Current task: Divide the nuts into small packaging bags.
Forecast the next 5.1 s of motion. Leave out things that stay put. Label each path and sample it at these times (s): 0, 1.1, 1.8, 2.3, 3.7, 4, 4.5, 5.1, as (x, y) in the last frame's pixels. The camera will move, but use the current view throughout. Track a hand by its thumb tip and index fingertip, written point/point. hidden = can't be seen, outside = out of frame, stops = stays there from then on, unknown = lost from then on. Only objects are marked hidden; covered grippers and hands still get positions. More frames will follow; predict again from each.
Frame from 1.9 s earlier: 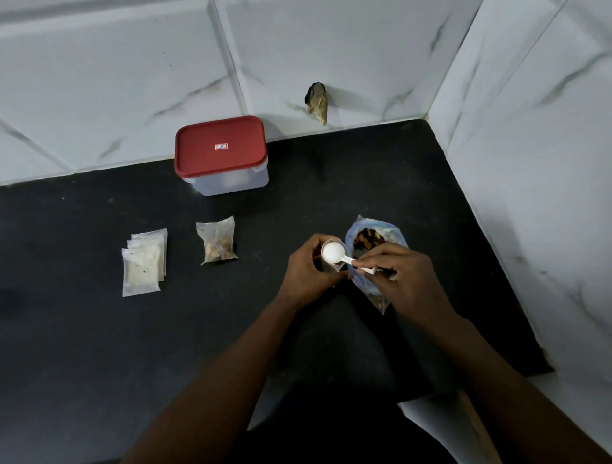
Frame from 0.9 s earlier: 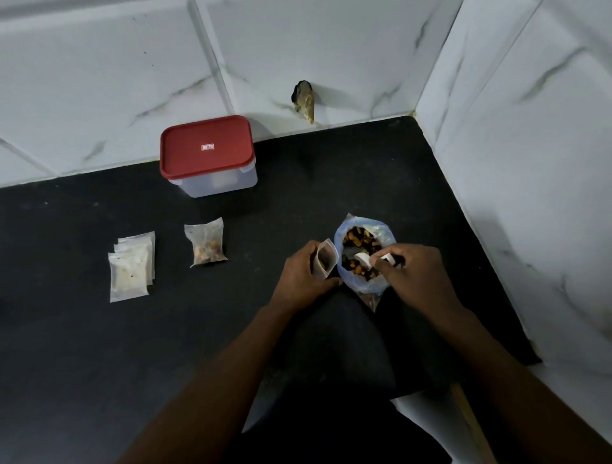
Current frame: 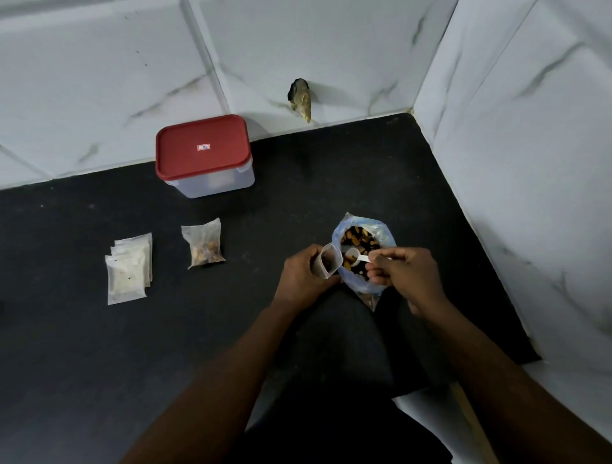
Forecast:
white plastic measuring spoon: (363, 257) (367, 251) (350, 250) (341, 260) (364, 251) (360, 251) (361, 254) (352, 252)
right hand: (375, 258)/(372, 255) (380, 251)/(377, 248) (367, 250)/(358, 252) (342, 264)/(341, 253) (367, 255)/(365, 249) (365, 256)/(362, 248) (370, 254)/(367, 250) (367, 255)/(358, 251)

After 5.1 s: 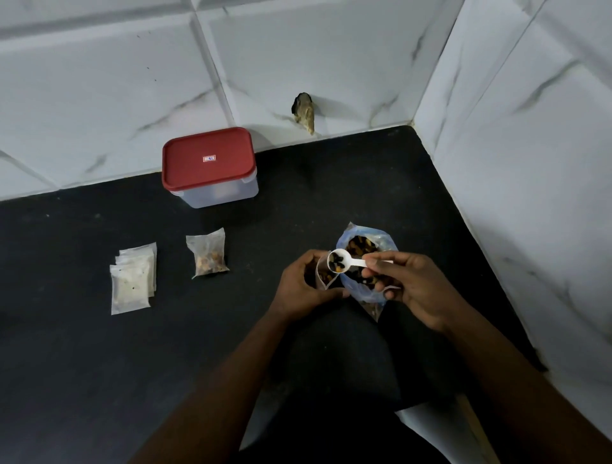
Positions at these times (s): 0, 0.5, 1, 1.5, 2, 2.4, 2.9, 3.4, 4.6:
white plastic measuring spoon: (356, 262) (343, 275) (370, 255) (368, 260) (364, 262) (367, 263) (384, 249) (389, 245) (367, 259)
right hand: (371, 265)/(362, 261) (352, 284)/(350, 272) (384, 261)/(379, 254) (369, 262)/(369, 256) (365, 258)/(366, 259) (371, 251)/(370, 257) (384, 247)/(383, 248) (389, 243)/(390, 248) (374, 253)/(368, 257)

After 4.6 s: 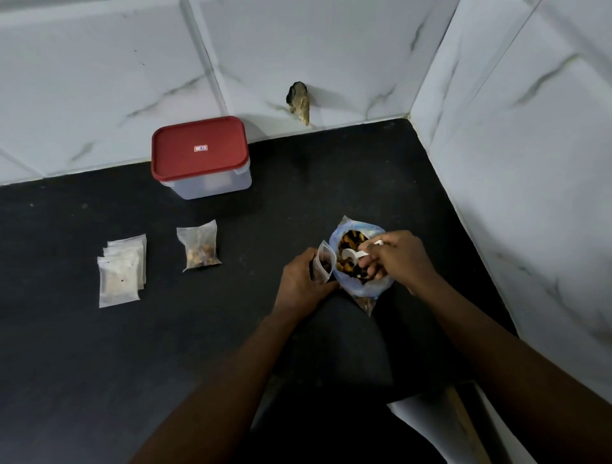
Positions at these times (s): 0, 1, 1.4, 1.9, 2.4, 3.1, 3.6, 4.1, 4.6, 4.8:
white plastic measuring spoon: (361, 254) (355, 259) (365, 255) (365, 251) (335, 268) (344, 263) (370, 249) (356, 258) (359, 257) (359, 254)
small clear zip bag with nuts: (323, 262) (322, 262) (323, 263) (317, 265) (318, 276) (316, 270) (319, 268) stops
right hand: (368, 247)/(362, 251) (363, 253)/(357, 259) (375, 251)/(369, 252) (380, 248)/(371, 249) (350, 259)/(342, 261) (357, 267)/(349, 259) (371, 246)/(370, 251) (356, 256)/(355, 258) (368, 245)/(360, 254) (372, 242)/(363, 249)

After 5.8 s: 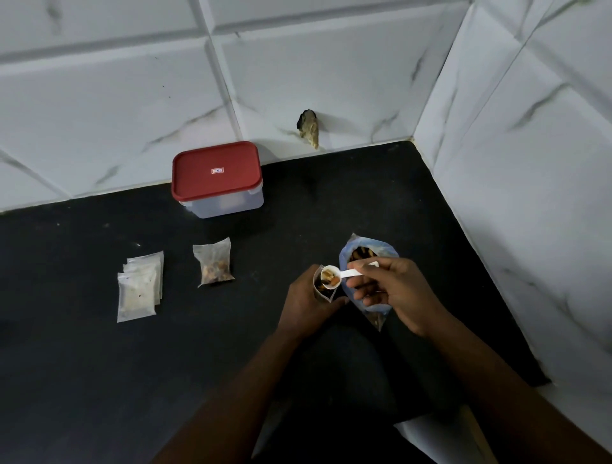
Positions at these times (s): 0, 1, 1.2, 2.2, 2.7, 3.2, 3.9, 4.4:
white plastic measuring spoon: (345, 274) (379, 268) (374, 277) (377, 283) stops
small clear zip bag with nuts: (325, 286) (321, 288) (320, 291) (254, 317) (221, 330) (203, 322) (202, 293) (205, 277)
left hand: (346, 301)/(337, 276) (342, 301)/(332, 282) (341, 302)/(330, 285) (276, 327)/(257, 305) (216, 319)/(217, 317) (199, 309)/(201, 308) (193, 288)/(195, 281) (192, 262)/(194, 260)
right hand: (360, 266)/(351, 269) (385, 274)/(382, 265) (374, 284)/(369, 270) (273, 315)/(266, 306) (242, 312)/(236, 310) (217, 305)/(215, 304) (217, 279)/(219, 278) (218, 258)/(219, 257)

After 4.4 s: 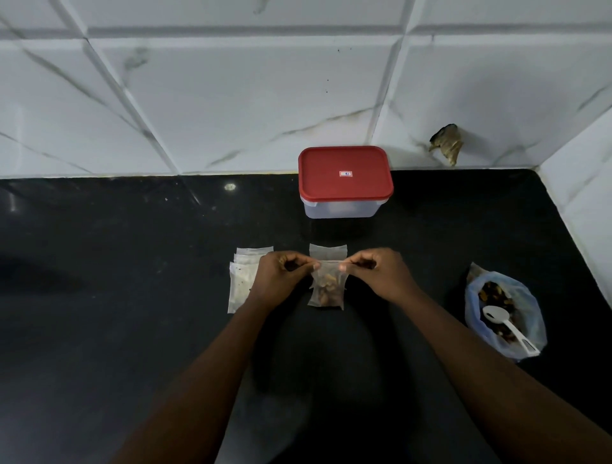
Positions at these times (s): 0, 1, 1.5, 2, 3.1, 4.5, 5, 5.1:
white plastic measuring spoon: (508, 324) (508, 324) (508, 324) (508, 324) (508, 324) (506, 323) (516, 302) (512, 304)
small empty clear zip bag: (243, 286) (243, 286) (248, 289) (245, 282) (398, 331) (474, 313) (473, 307) (473, 306)
left hand: (314, 266)/(315, 265) (262, 286)/(261, 280) (247, 285)/(232, 271) (264, 300)/(234, 264) (416, 345)/(402, 307) (494, 325)/(476, 293) (493, 322)/(474, 290) (492, 320)/(475, 289)
right hand: (342, 268)/(341, 265) (280, 283)/(279, 274) (257, 277)/(256, 257) (256, 282)/(253, 277) (416, 326)/(409, 321) (519, 350)/(529, 338) (539, 321)/(544, 315) (531, 324)/(533, 312)

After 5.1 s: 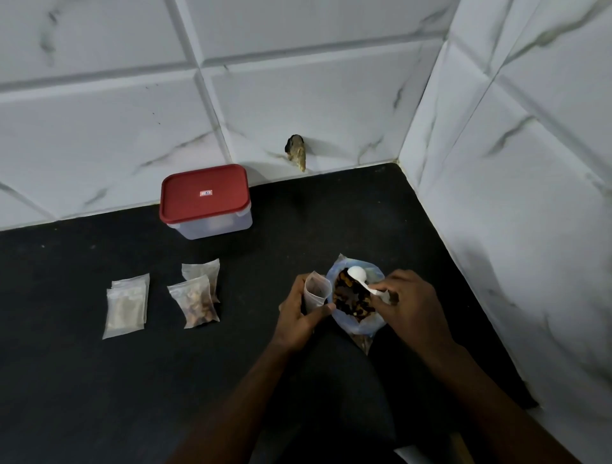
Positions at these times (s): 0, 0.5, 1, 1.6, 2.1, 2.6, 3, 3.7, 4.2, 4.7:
white plastic measuring spoon: (366, 284) (353, 284) (360, 290) (352, 298) (364, 283) (358, 298) (354, 300) (351, 298) (354, 298) (361, 296)
small empty clear zip bag: (317, 293) (321, 290) (318, 288) (316, 289) (315, 296) (317, 309) (317, 313) (317, 312) (319, 312) (322, 313)
left hand: (333, 302)/(322, 277) (336, 299)/(325, 274) (333, 297)/(324, 274) (332, 294)/(323, 273) (330, 305)/(322, 280) (327, 322)/(323, 296) (328, 326)/(326, 301) (328, 324)/(326, 293) (329, 324)/(327, 293) (332, 327)/(328, 292)
right hand: (373, 299)/(374, 288) (355, 301)/(358, 299) (368, 302)/(366, 298) (362, 302)/(362, 301) (377, 292)/(370, 282) (372, 300)/(362, 292) (366, 307)/(358, 298) (365, 301)/(357, 296) (372, 299)/(363, 294) (382, 298)/(369, 294)

